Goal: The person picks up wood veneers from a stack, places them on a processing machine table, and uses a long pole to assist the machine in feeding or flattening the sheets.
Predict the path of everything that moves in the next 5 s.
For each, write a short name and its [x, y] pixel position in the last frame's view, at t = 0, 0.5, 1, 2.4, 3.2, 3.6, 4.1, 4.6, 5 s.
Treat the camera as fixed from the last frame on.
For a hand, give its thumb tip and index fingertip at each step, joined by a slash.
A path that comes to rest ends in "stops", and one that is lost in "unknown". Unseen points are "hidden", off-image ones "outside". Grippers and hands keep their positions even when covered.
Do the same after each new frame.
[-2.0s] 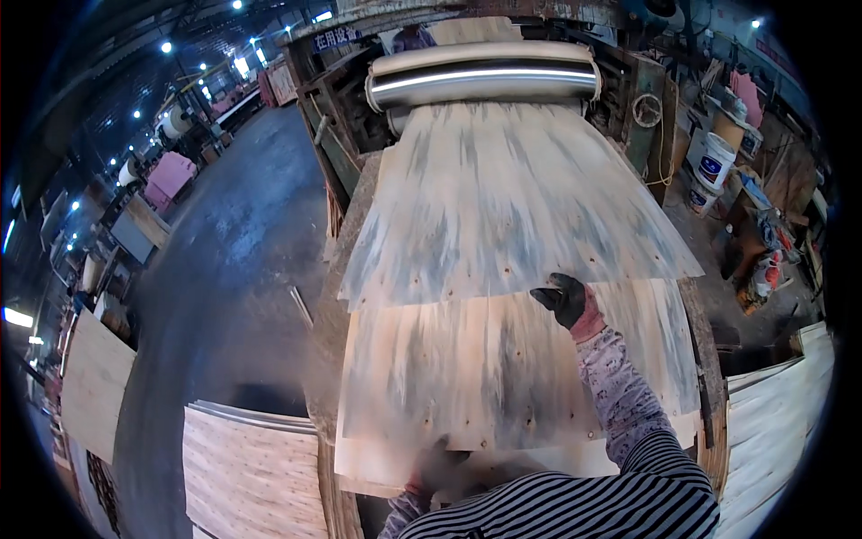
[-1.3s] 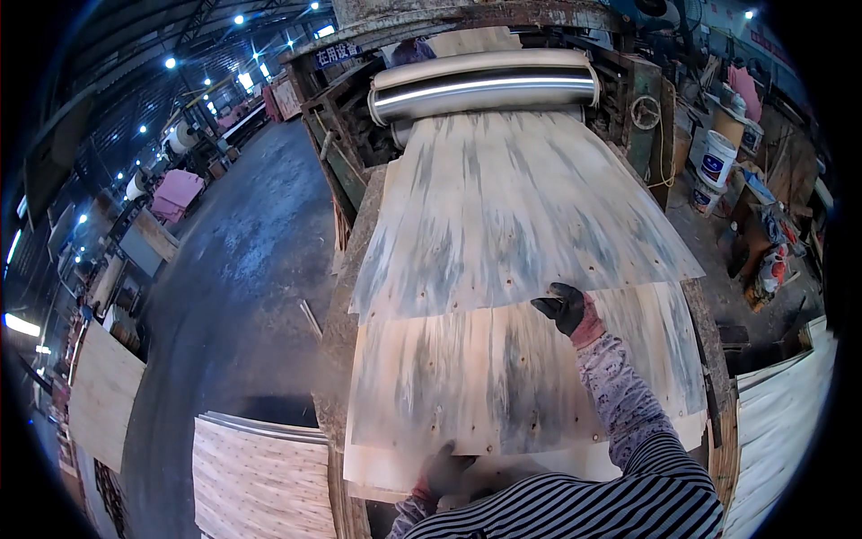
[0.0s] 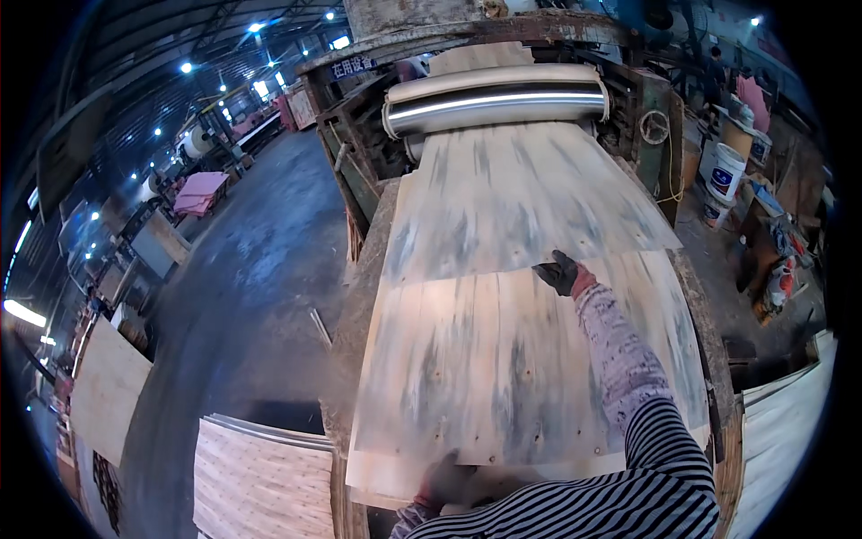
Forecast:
gray-streaked veneer sheet: [515, 191] [529, 148] [529, 148] hidden hidden hidden hidden hidden hidden
gray-streaked veneer sheet: [519, 344] [526, 295] [530, 264] [476, 217] hidden hidden hidden hidden hidden
veneer sheet with brown bark patches: hidden [522, 471] [522, 471] [402, 491] [393, 313] [473, 200] [499, 198] [464, 191] [464, 191]
plain pale veneer sheet: hidden hidden hidden hidden [477, 414] [505, 398] [502, 381] [503, 344] [519, 316]
left hand: [461, 459]/[471, 457] [468, 445]/[459, 431] [460, 451]/[467, 436] [349, 466]/[343, 458] [406, 442]/[396, 434] [345, 463]/[349, 449] [357, 481]/[364, 472] [342, 447]/[347, 449] [333, 419]/[343, 423]
right hand: [558, 253]/[550, 258] [544, 429]/[524, 441] [568, 411]/[572, 391] [561, 451]/[541, 449] [528, 346]/[511, 349] [537, 294]/[530, 285] [535, 254]/[524, 255] [504, 470]/[481, 481] [551, 426]/[539, 423]

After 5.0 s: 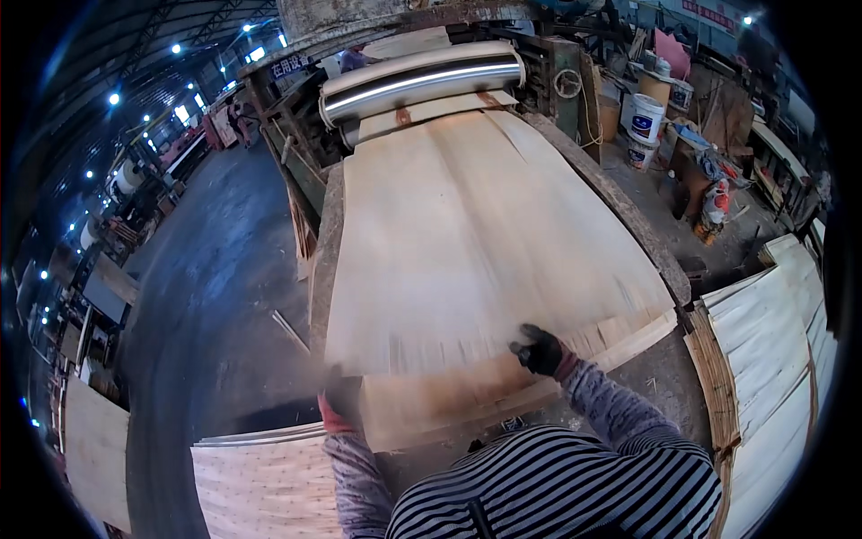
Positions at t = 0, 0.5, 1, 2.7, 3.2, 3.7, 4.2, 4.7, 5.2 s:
plain pale veneer sheet: [478, 236] [460, 186] [444, 161] hidden hidden hidden hidden hidden hidden
plain pale veneer sheet: [465, 398] [495, 334] [477, 295] [464, 165] [453, 144] [448, 106] [448, 106] hidden hidden
pale veneer sheet with small knots: hidden hidden hidden [511, 336] [511, 336] [484, 244] [483, 230] [475, 195] [459, 159]
left hand: [337, 371]/[346, 373] [375, 413]/[372, 402] [385, 423]/[379, 413] [410, 307]/[408, 291] [409, 266]/[402, 249] [452, 403]/[439, 378] [426, 365]/[413, 340] [427, 336]/[426, 311] [406, 279]/[402, 257]
right hand: [531, 326]/[519, 328] [500, 249]/[487, 257] [471, 213]/[458, 221] [560, 235]/[551, 250] [537, 204]/[529, 208] [577, 281]/[563, 282] [589, 330]/[572, 342] [567, 261]/[562, 270] [534, 215]/[527, 222]

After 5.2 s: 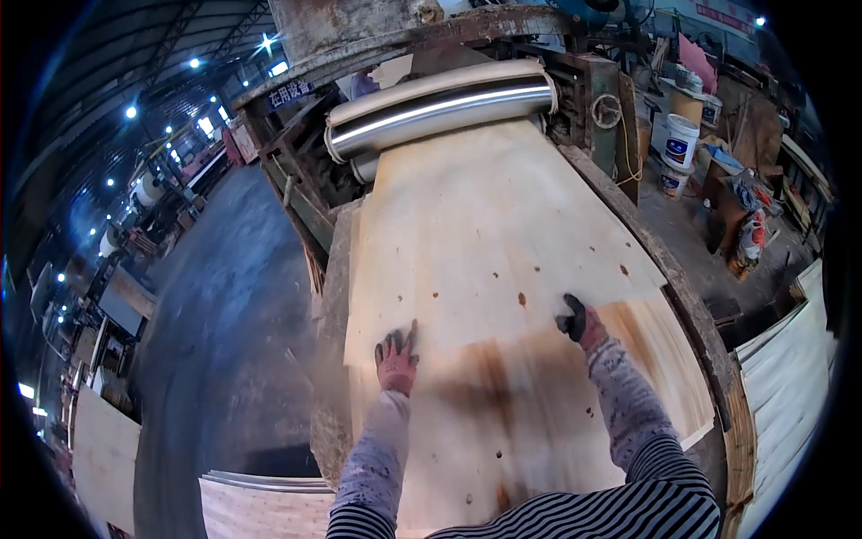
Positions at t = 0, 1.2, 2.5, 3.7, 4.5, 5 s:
pale veneer sheet with small knots: [485, 229] [446, 147] hidden hidden hidden hidden
veneer sheet with two brown stains: [519, 404] [508, 314] [463, 189] hidden hidden hidden
knotty veneer sheet: hidden [544, 485] [544, 485] [486, 250] [481, 274] [456, 235]
left hand: [418, 363]/[414, 337] [463, 484]/[460, 453] [460, 500]/[450, 478] [458, 500]/[446, 474] [456, 505]/[443, 481] [471, 517]/[454, 503]
right hand: [572, 295]/[563, 302] [639, 402]/[623, 423] [592, 367]/[579, 369] [561, 317]/[551, 322] [560, 327]/[552, 329] [549, 288]/[541, 293]

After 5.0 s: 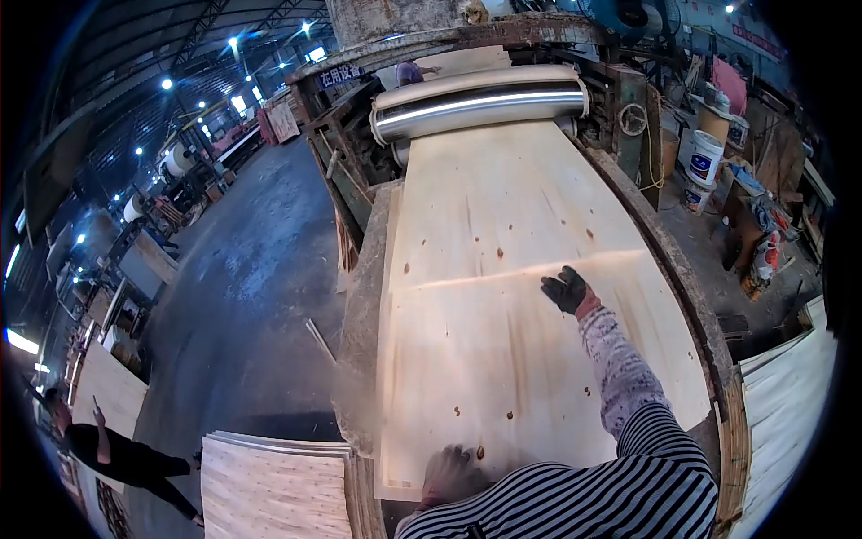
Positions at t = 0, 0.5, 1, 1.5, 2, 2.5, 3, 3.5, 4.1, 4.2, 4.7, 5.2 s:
knotty veneer sheet: [498, 195] [489, 160] [489, 160] hidden hidden hidden hidden hidden hidden hidden hidden hidden
knotty veneer sheet with thin streaks: [519, 364] [526, 318] [533, 307] [524, 263] [523, 261] [522, 263] [518, 243] [503, 207] [492, 159] [492, 159] hidden hidden
knotty veneer sheet with brown streaks: hidden hidden hidden [533, 434] [533, 434] [533, 434] [533, 434] [533, 434] [521, 319] [520, 312] [519, 310] [510, 265]
left hand: [481, 475]/[466, 460] [470, 424]/[464, 400] [477, 445]/[468, 417] [477, 448]/[472, 423] [475, 452]/[470, 428] [474, 453]/[468, 429] unknown
right hand: [568, 268]/[561, 273] [569, 458]/[556, 446] [592, 414]/[574, 426] [582, 372]/[569, 379] [579, 370]/[566, 379] [580, 368]/[568, 374] [575, 340]/[564, 349] [564, 279]/[554, 282] [571, 412]/[555, 415] [576, 447]/[559, 448] [585, 422]/[565, 435] [562, 350]/[554, 357]

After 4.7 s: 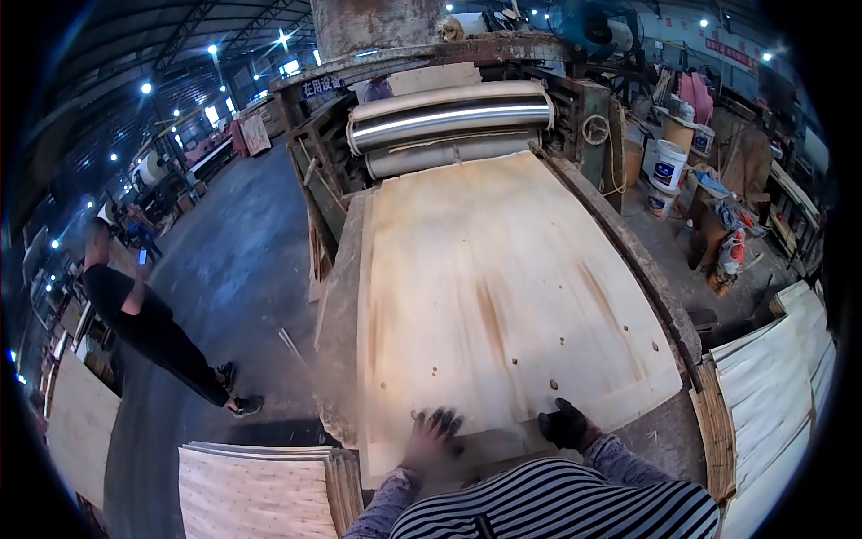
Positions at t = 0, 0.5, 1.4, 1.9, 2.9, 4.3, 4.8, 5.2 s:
knotty veneer sheet with brown streaks: [492, 290] [482, 249] [464, 164] [464, 164] hidden hidden hidden hidden
pale veneer sheet with tiny knots: hidden [507, 402] [507, 402] [493, 300] [503, 276] [460, 160] [460, 160] hidden
tan veneer sheet: hidden hidden hidden hidden [510, 440] [510, 440] [490, 292] [491, 285]
left hand: [461, 444]/[460, 418] [451, 437]/[441, 414] [460, 451]/[448, 430] [449, 435]/[441, 412] [456, 427]/[450, 395] [457, 453]/[449, 434] [445, 423]/[435, 399] [458, 446]/[452, 415]
right hand: [562, 402]/[544, 416] [533, 335]/[527, 343] [534, 330]/[520, 332] [549, 437]/[533, 446] [567, 378]/[554, 394] [548, 343]/[533, 344] [563, 419]/[546, 430] [559, 403]/[541, 421]

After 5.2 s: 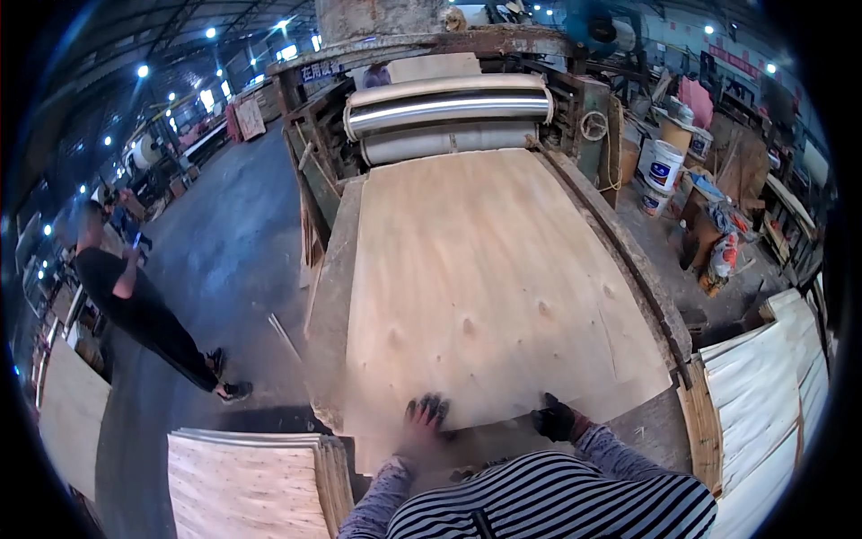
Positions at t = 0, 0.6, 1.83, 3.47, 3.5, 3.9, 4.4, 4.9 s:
tan veneer sheet: [485, 276] [442, 341] hidden hidden hidden hidden hidden hidden
left hand: [448, 438]/[443, 406] [468, 487]/[454, 469] unknown
right hand: [550, 397]/[531, 414] [490, 410]/[495, 420] unknown

